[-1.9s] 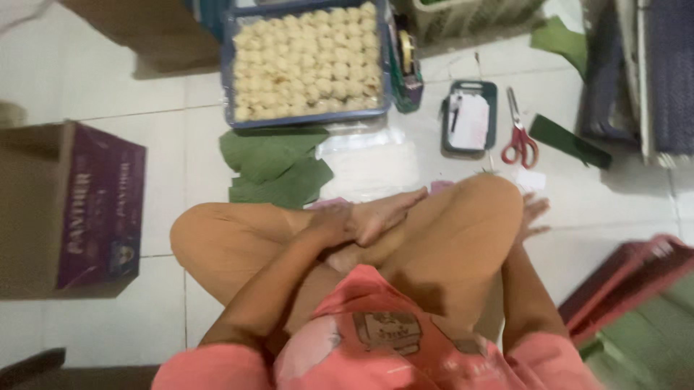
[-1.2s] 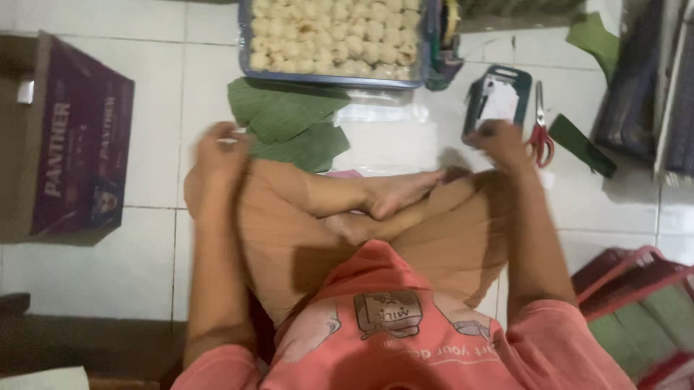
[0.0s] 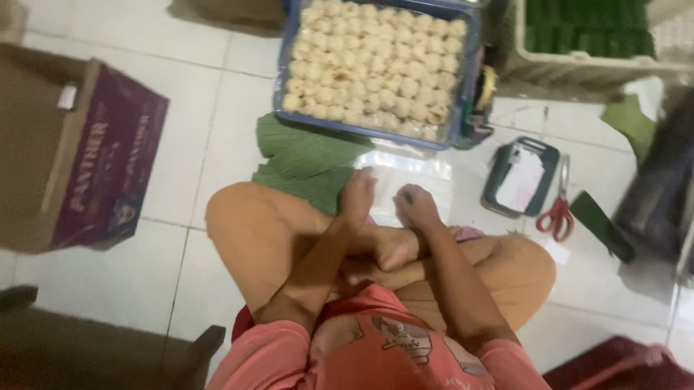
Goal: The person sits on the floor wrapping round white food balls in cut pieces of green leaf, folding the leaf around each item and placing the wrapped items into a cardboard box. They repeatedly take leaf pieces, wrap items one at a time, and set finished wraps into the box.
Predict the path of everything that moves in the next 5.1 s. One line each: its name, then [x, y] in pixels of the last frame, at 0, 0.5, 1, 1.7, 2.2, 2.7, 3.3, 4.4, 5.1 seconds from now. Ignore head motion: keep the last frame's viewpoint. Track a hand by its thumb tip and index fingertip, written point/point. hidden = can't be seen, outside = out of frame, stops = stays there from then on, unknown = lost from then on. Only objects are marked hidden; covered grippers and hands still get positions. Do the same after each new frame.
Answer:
purple Panther cardboard box: [63, 149] [45, 151] [117, 152] [135, 157] stops
translucent plastic wrapping sheet: hidden hidden hidden [379, 196] [378, 196] [335, 52] [330, 81] [370, 105] [381, 143]
left hand: [376, 180]/[371, 164] [114, 171]/[89, 164] [190, 179]/[191, 173] [365, 182]/[359, 181] [370, 198]/[370, 193] [349, 90]/[349, 91] [349, 133]/[343, 119] [365, 115]/[362, 110] [375, 148]/[363, 111]
right hand: [397, 198]/[401, 196] [395, 202]/[404, 188] [391, 205]/[402, 178] [390, 201]/[399, 176] [392, 194]/[394, 185] [394, 191]/[397, 183] [390, 193]/[392, 184] [384, 154]/[397, 131] [382, 159]/[384, 150]

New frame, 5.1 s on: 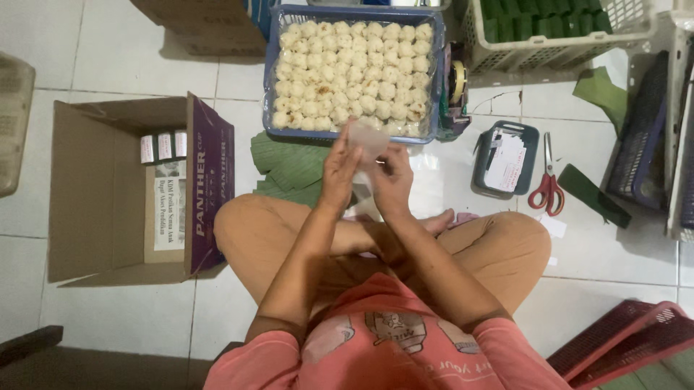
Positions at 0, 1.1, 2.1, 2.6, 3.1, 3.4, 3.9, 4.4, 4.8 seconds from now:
translucent plastic wrapping sheet: [368, 145] [384, 164] [394, 183] [372, 180] [360, 192] [357, 191] [358, 185] [359, 195] [361, 176]
round white food ball: hidden hidden [398, 184] [365, 179] [359, 173] [357, 171] [416, 158] hidden hidden
left hand: [362, 150]/[347, 118] [382, 168]/[381, 159] [334, 165]/[312, 160] [349, 162]/[345, 159] [347, 186]/[320, 180] [362, 200]/[345, 188] [349, 182]/[352, 176] [351, 173]/[349, 160] [362, 169]/[345, 142]
right hand: [371, 160]/[372, 152] [386, 181]/[397, 157] [394, 190]/[395, 166] [394, 191]/[395, 180] [393, 174]/[388, 169] [357, 177]/[357, 163] [422, 159]/[416, 151] [362, 197]/[365, 179] [373, 196]/[367, 181]

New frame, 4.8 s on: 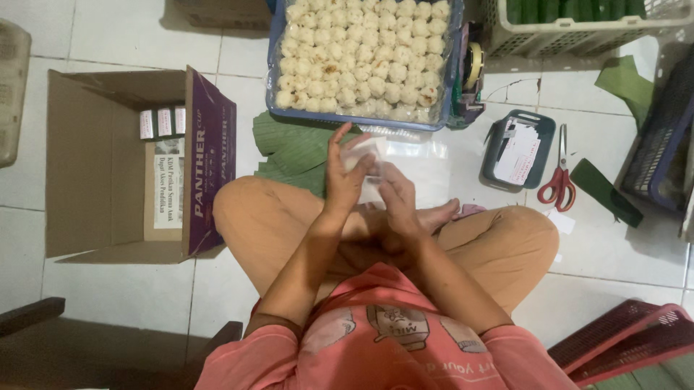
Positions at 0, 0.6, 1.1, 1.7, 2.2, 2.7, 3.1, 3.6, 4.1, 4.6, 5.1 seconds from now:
translucent plastic wrapping sheet: [365, 163] [372, 156] [373, 159] [387, 157] [394, 163] [432, 162] [354, 166] hidden hidden hidden hidden
round white food ball: hidden hidden hidden [390, 162] [399, 167] [437, 164] [362, 164] hidden hidden hidden hidden
green leaf wrapper piece: hidden hidden hidden [314, 149] [316, 152] [316, 149] [341, 180] [373, 158] [371, 154] [370, 181] [408, 157]
clear glossy outer plastic film: hidden hidden hidden hidden hidden hidden hidden hidden hidden [397, 156] [379, 155]
left hand: [367, 155]/[351, 126] [372, 162]/[340, 121] [379, 166]/[364, 128] [338, 154]/[324, 138] [306, 159]/[288, 139] [303, 139]/[299, 140] [335, 135]/[363, 144] [368, 141]/[364, 136] [357, 161]/[358, 134] [365, 171]/[354, 161] [350, 150]/[355, 137]
right hand: [377, 184]/[372, 168] [386, 179]/[399, 156] [380, 178]/[386, 160] [398, 165]/[393, 153] [400, 173]/[398, 159] [430, 170]/[438, 156] [374, 168]/[372, 152] [373, 168]/[372, 160] [366, 170]/[376, 151] [379, 181]/[383, 171] [409, 157]/[417, 145]

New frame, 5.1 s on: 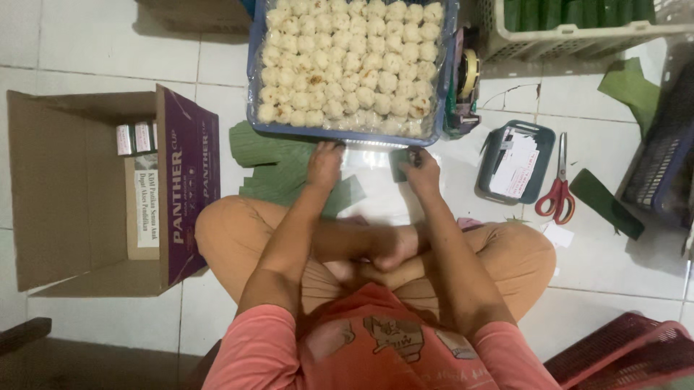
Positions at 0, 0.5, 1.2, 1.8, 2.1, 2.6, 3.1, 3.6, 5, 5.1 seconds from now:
green leaf wrapper piece: [402, 164] [401, 165] [394, 162] [370, 167] [373, 165] [350, 178] [346, 181] [364, 189] [349, 190] [350, 189]
small white paper label: [558, 235] [558, 235] [558, 235] [558, 235] [558, 235] [558, 235] [550, 232] [543, 229] hidden hidden
clear glossy outer plastic film: [371, 165] [375, 166] [373, 161] [365, 163] [373, 164] [351, 177] [350, 181] [372, 191] [348, 193] [348, 191]
left hand: [342, 158]/[346, 145] [372, 154]/[345, 144] [357, 151]/[355, 150] [335, 165]/[342, 164] [375, 169]/[365, 139] [362, 175]/[352, 159] [355, 177]/[347, 158] [373, 185]/[370, 167] [358, 188]/[349, 166] [360, 186]/[352, 166]
right hand: [403, 164]/[412, 150] [403, 164]/[411, 151] [395, 158]/[403, 149] [382, 168]/[389, 160] [390, 166]/[392, 160] [457, 145]/[456, 140] [539, 173]/[540, 171] [531, 238]/[549, 226] [530, 147]/[536, 144] [525, 140]/[530, 136]

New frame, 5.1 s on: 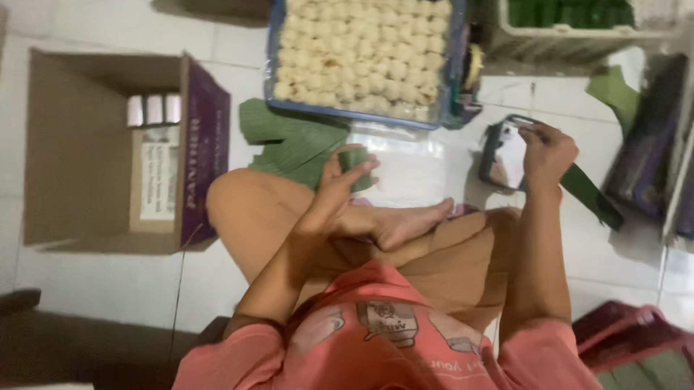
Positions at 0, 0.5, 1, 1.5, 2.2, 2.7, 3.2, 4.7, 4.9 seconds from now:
green leaf wrapper piece: [357, 169] [363, 171] [352, 170] [382, 158] [398, 156] [383, 139] [364, 144] [213, 133] [213, 133]
small white paper label: hidden [393, 170] [366, 167] hidden hidden hidden hidden [215, 133] [215, 133]
clear glossy outer plastic film: [357, 169] [363, 171] [354, 169] [382, 158] [398, 156] [383, 139] [364, 144] [213, 133] [213, 133]
left hand: [367, 166]/[359, 148] [369, 167]/[369, 153] [367, 159]/[357, 146] [378, 156]/[375, 139] [388, 152]/[390, 144] [379, 157]/[381, 149] [358, 161]/[357, 152] [152, 109]/[158, 138] [119, 117]/[140, 131]
right hand: [520, 133]/[525, 130] [402, 169]/[407, 158] [386, 171]/[378, 153] [398, 167]/[394, 141] [468, 118]/[467, 116] [437, 128]/[436, 124] [368, 155]/[366, 133] [245, 193]/[216, 183] [244, 194]/[218, 185]

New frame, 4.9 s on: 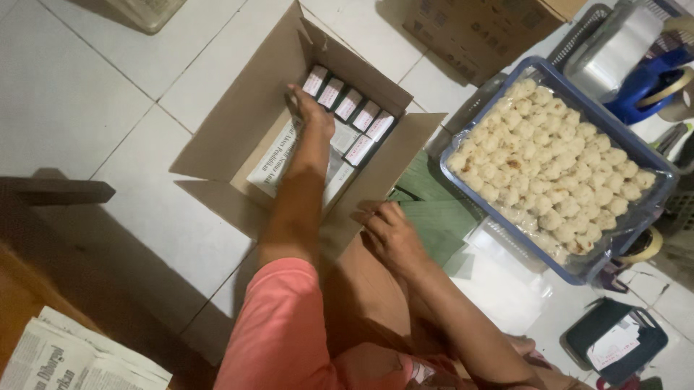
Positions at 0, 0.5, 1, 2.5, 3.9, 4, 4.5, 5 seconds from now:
translucent plastic wrapping sheet: hidden hidden hidden [451, 144] [497, 252] [495, 251] [526, 256] [482, 247]
left hand: [284, 81]/[283, 96] [334, 89]/[335, 104] [450, 210]/[449, 202] [454, 175]/[454, 170] [503, 263]/[493, 205] [507, 265]/[497, 210] [513, 275]/[524, 238] [479, 243]/[474, 225]
right hand: [366, 233]/[353, 214] [355, 231]/[351, 214] [465, 278]/[474, 267] [466, 273]/[469, 265] [504, 261]/[498, 252] [504, 261]/[500, 253] [496, 280]/[523, 266] [490, 267]/[518, 251]

